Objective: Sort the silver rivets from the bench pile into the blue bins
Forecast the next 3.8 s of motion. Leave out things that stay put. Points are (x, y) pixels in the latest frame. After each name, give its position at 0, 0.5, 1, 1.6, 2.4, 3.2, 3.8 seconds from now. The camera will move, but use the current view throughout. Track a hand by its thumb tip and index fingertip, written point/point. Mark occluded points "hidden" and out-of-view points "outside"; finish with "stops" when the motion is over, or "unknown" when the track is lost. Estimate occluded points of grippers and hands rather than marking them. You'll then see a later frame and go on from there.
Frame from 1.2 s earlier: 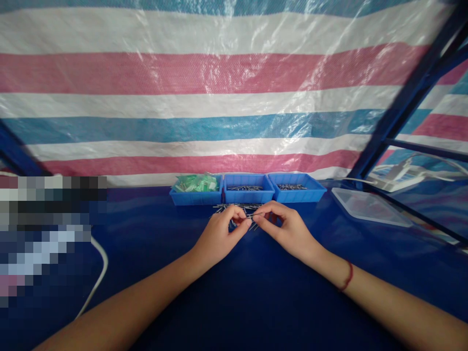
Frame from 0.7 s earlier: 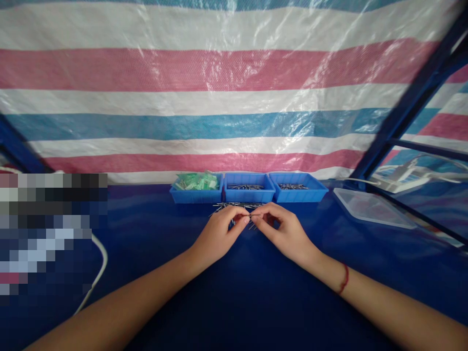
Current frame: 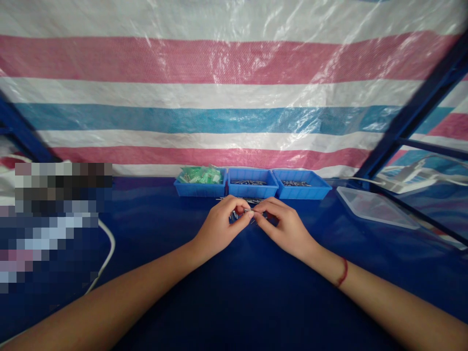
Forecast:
silver rivet: (250, 211) (294, 178) hidden hidden hidden hidden hidden
silver rivet: hidden hidden (261, 221) (250, 212) (250, 212) (300, 173) hidden
left hand: (249, 213)/(249, 213) (254, 230)/(266, 228) (251, 222)/(253, 227) (248, 213)/(249, 203) (250, 213)/(250, 214) (257, 228)/(264, 226) (250, 215)/(251, 219)
right hand: (256, 215)/(252, 218) (287, 181)/(283, 190) (277, 188)/(271, 203) (254, 216)/(251, 220) (255, 216)/(252, 219) (298, 176)/(296, 175) (265, 210)/(259, 211)

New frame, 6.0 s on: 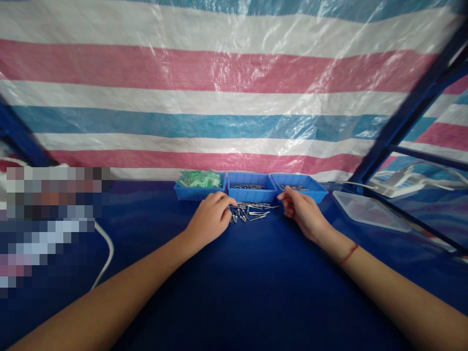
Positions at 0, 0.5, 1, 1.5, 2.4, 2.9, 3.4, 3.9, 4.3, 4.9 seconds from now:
silver rivet: hidden hidden (241, 211) (254, 208) (251, 214) (281, 183) hidden hidden hidden hidden
left hand: (228, 208)/(237, 205) (236, 218)/(246, 210) (235, 210)/(236, 213) (248, 211)/(252, 214) (252, 218)/(252, 217) (256, 222)/(257, 206) (246, 225)/(242, 214) (237, 216)/(236, 219) (240, 212)/(243, 215) (249, 213)/(254, 216)
right hand: (285, 186)/(280, 198) (271, 196)/(268, 211) (268, 201)/(266, 215) (260, 214)/(258, 212) (260, 213)/(259, 216) (277, 191)/(276, 198) (283, 187)/(278, 201) (267, 200)/(266, 215) (261, 209)/(260, 220) (258, 214)/(257, 216)

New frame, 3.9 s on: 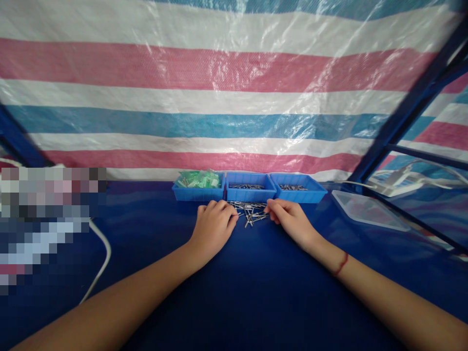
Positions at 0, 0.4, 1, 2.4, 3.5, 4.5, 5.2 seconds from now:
silver rivet: hidden (246, 212) (254, 212) (289, 183) hidden hidden hidden
left hand: (236, 216)/(235, 219) (239, 212)/(242, 215) (248, 214)/(253, 217) (241, 221)/(243, 213) (249, 215)/(249, 219) (247, 213)/(247, 215) (246, 213)/(248, 214)
right hand: (266, 200)/(265, 215) (260, 209)/(259, 220) (257, 215)/(256, 217) (283, 188)/(281, 194) (257, 213)/(256, 214) (254, 217)/(254, 219) (259, 214)/(262, 214)

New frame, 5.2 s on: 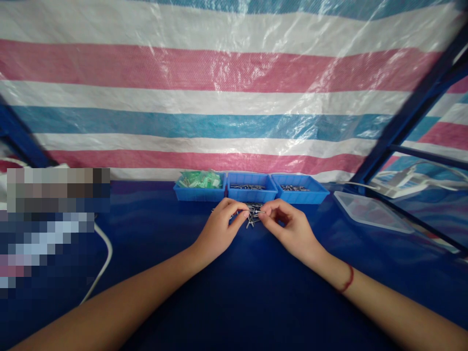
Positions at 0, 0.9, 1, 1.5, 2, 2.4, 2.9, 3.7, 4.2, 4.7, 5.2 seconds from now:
silver rivet: hidden hidden hidden (252, 222) (255, 218) (254, 217) (254, 216) (284, 183) hidden hidden hidden
left hand: (247, 213)/(249, 214) (255, 231)/(253, 233) (252, 230)/(250, 230) (248, 224)/(245, 227) (251, 221)/(251, 223) (254, 223)/(252, 223) (250, 219)/(249, 220) (252, 225)/(257, 213) (255, 233)/(261, 228) (250, 224)/(251, 221) (247, 221)/(247, 226)
right hand: (261, 214)/(263, 215) (280, 193)/(281, 189) (273, 200)/(273, 195) (260, 216)/(257, 213) (255, 221)/(254, 219) (256, 219)/(255, 221) (257, 218)/(256, 219) (280, 191)/(279, 198) (289, 186)/(283, 199) (267, 203)/(266, 217) (265, 207)/(270, 226)

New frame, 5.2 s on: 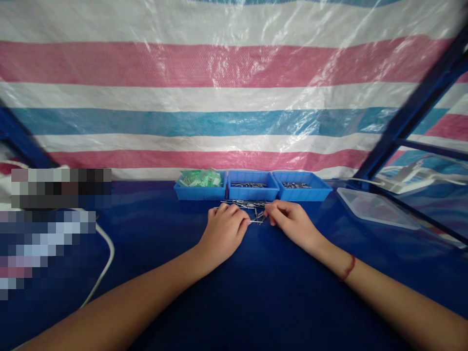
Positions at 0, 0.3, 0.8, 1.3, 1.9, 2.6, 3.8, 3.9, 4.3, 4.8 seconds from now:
silver rivet: (255, 222) (254, 211) (258, 214) (258, 215) (254, 215) hidden hidden hidden hidden hidden
left hand: (248, 219)/(248, 224) (246, 211)/(246, 216) (253, 217)/(255, 218) (254, 218)/(255, 220) (254, 217)/(252, 218) (254, 226)/(259, 227) (255, 220)/(256, 218) (255, 220)/(256, 220) (256, 220)/(257, 220) (252, 218)/(252, 218)
right hand: (267, 205)/(272, 224) (258, 220)/(257, 212) (259, 217)/(259, 218) (260, 216)/(259, 218) (259, 218)/(258, 226) (294, 184)/(287, 194) (259, 217)/(260, 218) stops

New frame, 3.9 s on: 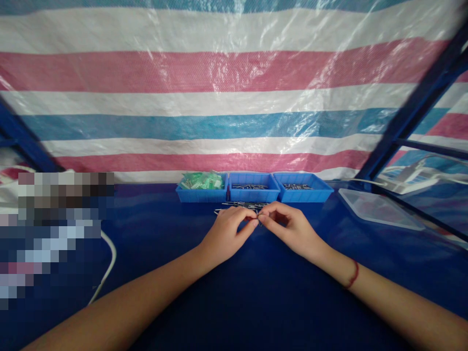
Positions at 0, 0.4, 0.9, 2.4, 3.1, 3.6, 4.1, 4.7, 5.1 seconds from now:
silver rivet: hidden hidden hidden (251, 213) (257, 215) (251, 215) (291, 180) hidden hidden
left hand: (256, 221)/(257, 222) (257, 222)/(258, 221) (253, 219)/(253, 219) (244, 214)/(245, 218) (254, 218)/(256, 218) (253, 218)/(255, 220) (246, 219)/(251, 210) (238, 220)/(233, 222) (240, 220)/(238, 220)
right hand: (259, 217)/(261, 219) (260, 218)/(260, 219) (260, 219)/(260, 223) (261, 216)/(262, 222) (260, 218)/(259, 220) (261, 216)/(258, 219) (289, 184)/(289, 195) (285, 188)/(281, 202) (268, 203)/(272, 221)

